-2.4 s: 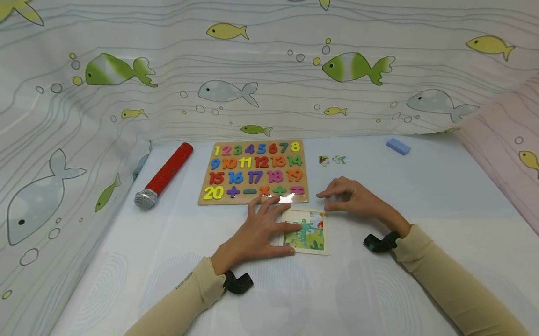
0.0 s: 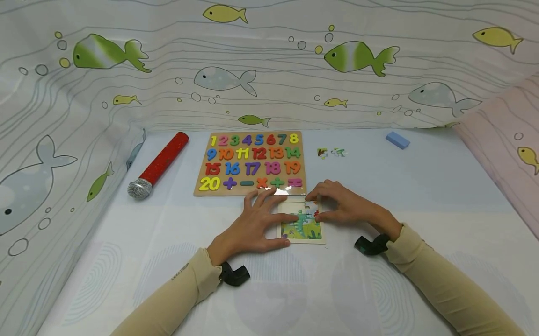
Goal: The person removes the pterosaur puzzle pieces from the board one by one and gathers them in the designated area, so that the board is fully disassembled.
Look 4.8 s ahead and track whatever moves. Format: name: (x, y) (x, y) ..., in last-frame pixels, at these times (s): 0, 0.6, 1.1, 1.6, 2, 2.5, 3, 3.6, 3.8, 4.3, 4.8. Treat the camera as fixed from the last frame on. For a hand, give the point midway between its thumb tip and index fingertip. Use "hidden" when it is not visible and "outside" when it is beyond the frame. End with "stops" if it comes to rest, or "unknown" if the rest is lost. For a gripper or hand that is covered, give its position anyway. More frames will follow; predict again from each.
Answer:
pale blue puzzle piece with red spot: (312, 207) (312, 208) (312, 207) (313, 205) (315, 200) (328, 189) (341, 180) (355, 170) (359, 167) (361, 161) (358, 158)
right hand: (305, 212) (305, 211) (307, 208) (308, 205) (311, 201) (324, 190) (339, 181) (352, 171) (356, 167) (359, 161) (358, 158)

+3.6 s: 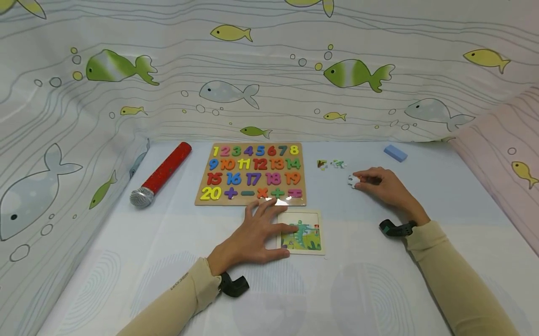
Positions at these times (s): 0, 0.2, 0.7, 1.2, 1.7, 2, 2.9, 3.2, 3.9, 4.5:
pale blue puzzle piece with red spot: (354, 180) (358, 177) (360, 172) (358, 168) (356, 166) stops
right hand: (351, 181) (355, 177) (358, 172) (357, 169) (356, 166) (355, 166) (355, 164) (356, 161) (346, 169) (315, 199)

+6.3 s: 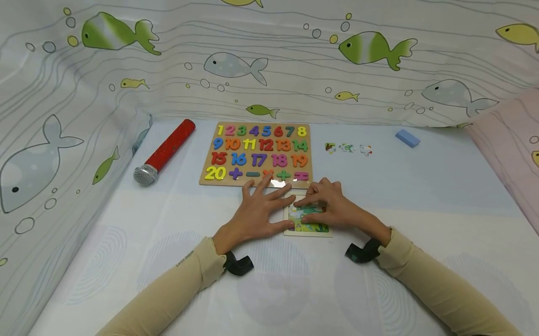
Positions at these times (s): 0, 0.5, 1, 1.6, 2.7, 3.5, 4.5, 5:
pale blue and green puzzle piece: (296, 214) (296, 214) (296, 214) (296, 214) (296, 213) (296, 212) (300, 207) (313, 184)
right hand: (293, 215) (293, 216) (293, 216) (293, 216) (292, 215) (291, 214) (294, 208) (308, 187)

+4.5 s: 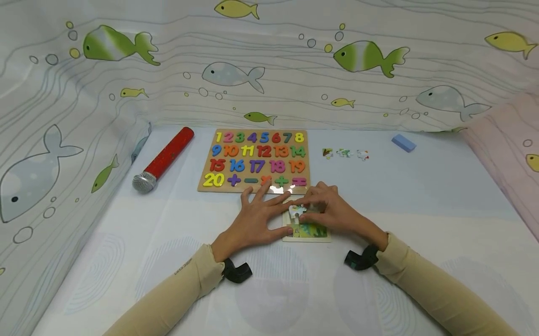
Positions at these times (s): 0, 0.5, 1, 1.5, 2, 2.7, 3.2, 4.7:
pale blue and green puzzle piece: (296, 212) (310, 189) (320, 181) (326, 177) (332, 172) (331, 169) stops
right hand: (291, 213) (305, 191) (316, 183) (323, 178) (329, 173) (329, 170) stops

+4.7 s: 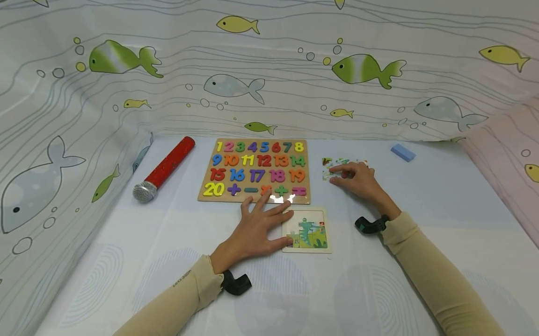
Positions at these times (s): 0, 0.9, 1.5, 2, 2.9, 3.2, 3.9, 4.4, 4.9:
right hand: (327, 176) (327, 174) (329, 175) (323, 196) (303, 224) (303, 225) (303, 224) (299, 227) (299, 228)

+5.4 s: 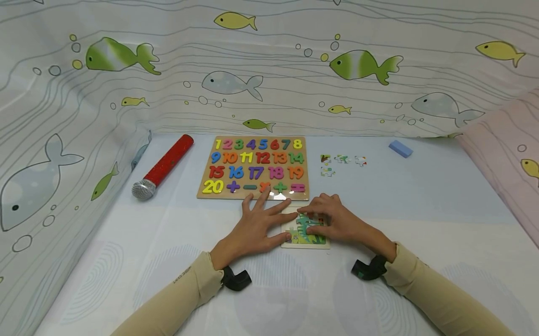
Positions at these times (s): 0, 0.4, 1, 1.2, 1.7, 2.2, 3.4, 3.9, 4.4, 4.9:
teal pterosaur body puzzle piece: (304, 223) (304, 223) (304, 220) (304, 219) (309, 212) (320, 199) (337, 187) (342, 185) (345, 182) (346, 178)
right hand: (297, 224) (297, 224) (298, 220) (298, 219) (305, 209) (316, 198) (334, 187) (340, 184) (342, 182) (344, 178)

